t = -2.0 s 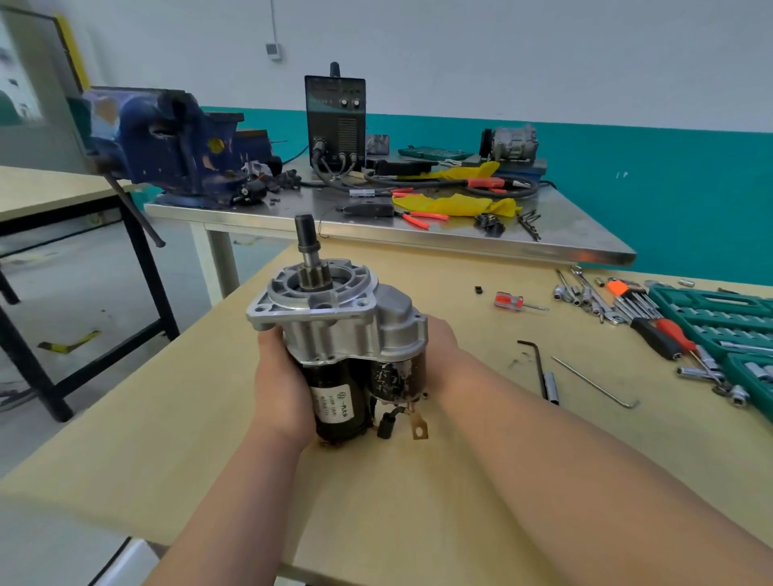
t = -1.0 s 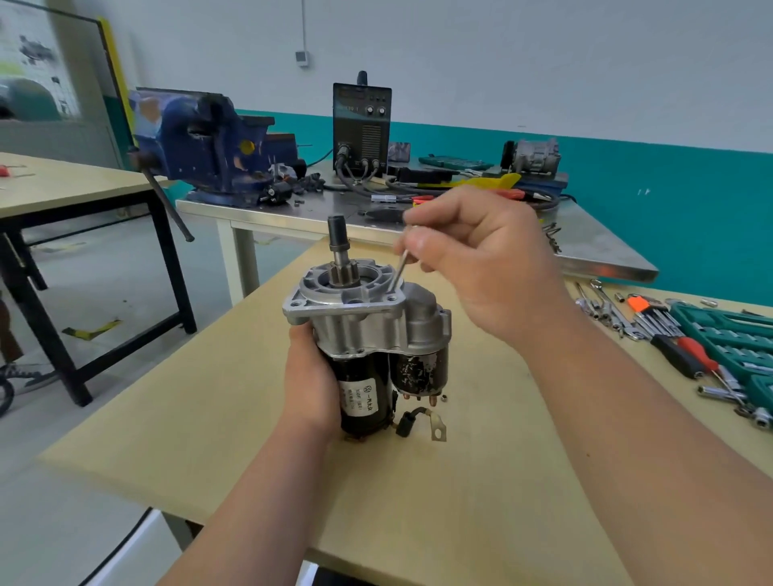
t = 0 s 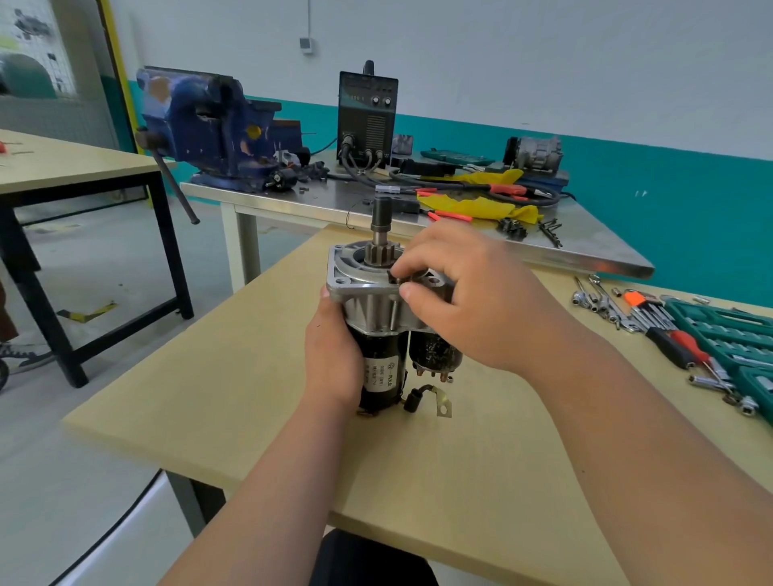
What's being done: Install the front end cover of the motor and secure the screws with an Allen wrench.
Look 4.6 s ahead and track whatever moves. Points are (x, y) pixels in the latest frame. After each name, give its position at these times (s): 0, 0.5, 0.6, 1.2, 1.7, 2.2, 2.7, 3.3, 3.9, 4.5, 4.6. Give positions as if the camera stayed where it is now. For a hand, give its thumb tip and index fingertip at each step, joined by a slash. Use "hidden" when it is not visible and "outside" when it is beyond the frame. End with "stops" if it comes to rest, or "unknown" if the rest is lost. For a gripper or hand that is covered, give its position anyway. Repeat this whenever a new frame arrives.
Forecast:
starter motor with silver end cover: (386, 317) (386, 318) (391, 320) (446, 325) (441, 322) (432, 322) (440, 319) stops
black Allen wrench: (576, 359) (576, 359) (576, 359) (576, 359) (576, 359) (576, 359) (576, 359) (551, 372) (515, 207) (487, 218) (489, 218)
left hand: (330, 286)/(376, 276) (328, 290)/(373, 293) (332, 290)/(381, 298) (386, 286)/(430, 297) (467, 348)/(426, 290) (459, 324)/(413, 290) (453, 324)/(423, 292) (458, 328)/(421, 295) (444, 335)/(426, 301) stops
right hand: (400, 277)/(386, 274) (410, 298)/(397, 279) (409, 302)/(405, 282) (469, 309)/(462, 288) (466, 303)/(454, 284) (443, 284)/(435, 284) (503, 258)/(490, 247) (541, 349)/(555, 348) (508, 199)/(492, 191) (488, 205)/(466, 204) (488, 205)/(465, 209)

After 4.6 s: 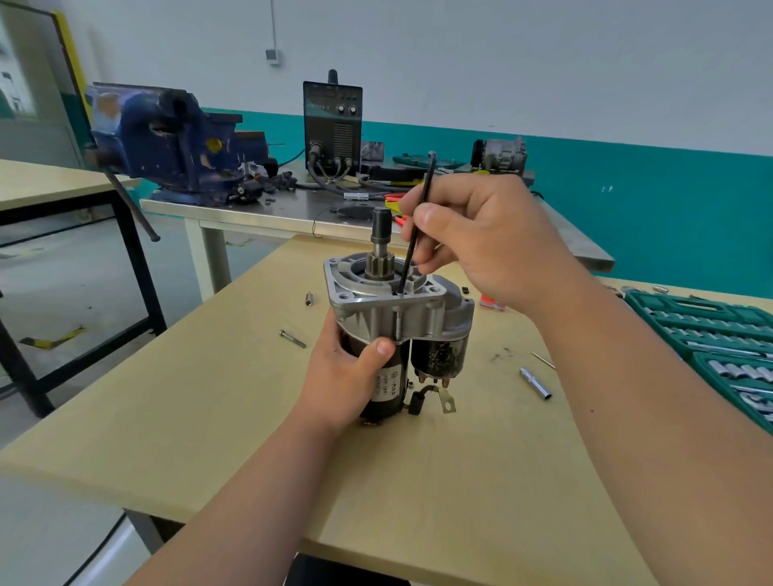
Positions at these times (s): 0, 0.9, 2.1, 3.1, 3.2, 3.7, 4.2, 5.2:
starter motor with silver end cover: (393, 324) (392, 324) (395, 326) (394, 325) (395, 326) (392, 325) (393, 326) (371, 330)
black Allen wrench: (417, 222) (399, 218) (413, 221) (413, 220) (415, 221) (409, 222) (369, 254) (296, 311)
left hand: (390, 339)/(375, 302) (390, 335)/(373, 304) (392, 339)/(379, 306) (390, 338)/(379, 306) (391, 338)/(380, 306) (389, 338)/(375, 304) (389, 340)/(376, 307) (327, 283)/(381, 282)
right hand: (419, 209)/(394, 214) (372, 230)/(399, 243) (388, 237)/(407, 246) (397, 233)/(401, 242) (382, 228)/(417, 238) (391, 231)/(408, 240) (399, 226)/(407, 256) (385, 273)/(393, 255)

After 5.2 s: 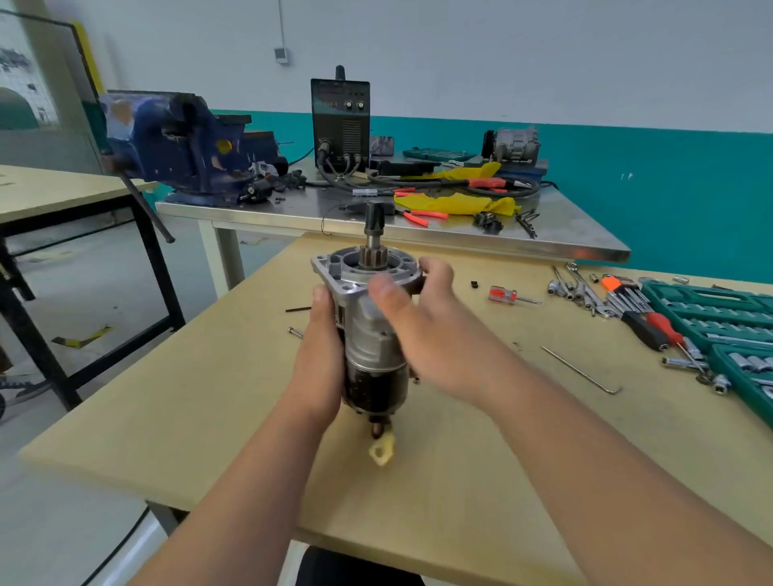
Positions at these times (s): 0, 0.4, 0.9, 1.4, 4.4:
starter motor with silver end cover: (372, 326) (360, 325) (373, 303) (373, 301) (394, 303)
black Allen wrench: (298, 309) hidden hidden hidden (445, 220)
left hand: (328, 281)/(383, 279) (300, 267)/(358, 278) (374, 309)/(336, 238) (363, 305)/(331, 227) (397, 332)/(360, 252)
right hand: (381, 270)/(393, 251) (373, 249)/(366, 251) (452, 248)/(445, 261) (404, 316)/(406, 328) (439, 239)/(431, 237)

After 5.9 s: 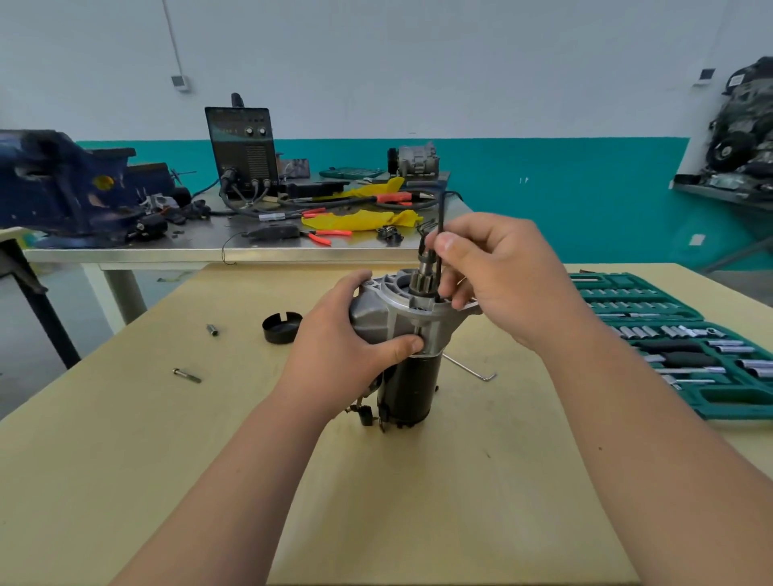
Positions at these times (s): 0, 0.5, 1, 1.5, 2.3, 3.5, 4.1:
black Allen wrench: (440, 239) (429, 244) (425, 243) (428, 244) (428, 241) (427, 247) (435, 246)
left hand: (422, 344)/(375, 263) (418, 346)/(370, 264) (421, 347)/(369, 266) (425, 346)/(370, 263) (414, 344)/(374, 265) (402, 366)/(367, 268) (406, 363)/(374, 270)
right hand: (438, 229)/(424, 238) (430, 237)/(410, 249) (407, 239)/(414, 252) (405, 249)/(412, 261) (407, 235)/(422, 255) (407, 251)/(414, 258) (393, 252)/(421, 259)

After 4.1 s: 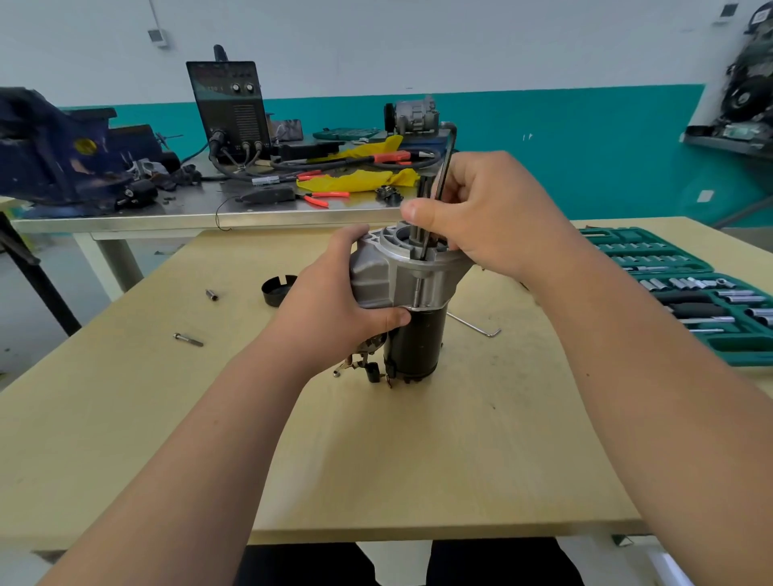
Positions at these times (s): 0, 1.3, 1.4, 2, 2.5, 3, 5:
black Allen wrench: (438, 190) (433, 191) (434, 193) (437, 188) (433, 188) (429, 190) (428, 357)
right hand: (394, 198)/(424, 206) (402, 189)/(439, 203) (402, 189)/(429, 200) (401, 187)/(425, 195) (409, 196)/(411, 199) (419, 179)/(419, 201) (132, 325)/(129, 332)

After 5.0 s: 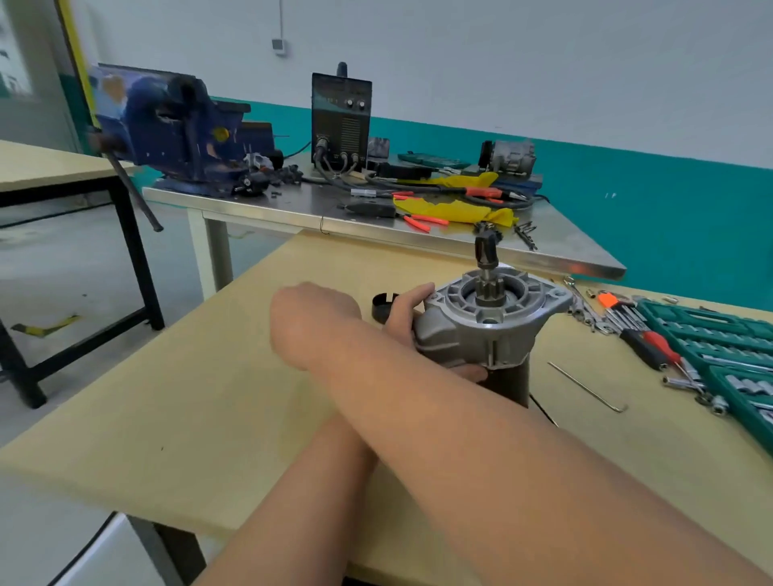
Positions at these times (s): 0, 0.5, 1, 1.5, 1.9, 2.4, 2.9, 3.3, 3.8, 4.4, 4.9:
starter motor with silver end cover: hidden hidden (483, 381) (519, 352) (536, 341) (555, 342) (548, 342) (548, 343) (542, 342) (568, 353) (565, 352)
black Allen wrench: (542, 410) (542, 410) (542, 410) (542, 410) (542, 410) (542, 410) (542, 410) (542, 410) (550, 434) (580, 425) (685, 266)
silver screw: hidden hidden (428, 275) (547, 274) (574, 289) hidden hidden hidden hidden hidden hidden
right hand: (292, 321)/(283, 327) (268, 334)/(267, 329) (460, 302)/(424, 228) (577, 259)/(595, 240) (610, 267)/(593, 246) (625, 289)/(611, 276) (624, 309)/(595, 297) (623, 323)/(599, 316) (547, 408)/(556, 406) (586, 413)/(580, 405) (684, 276)/(675, 264)

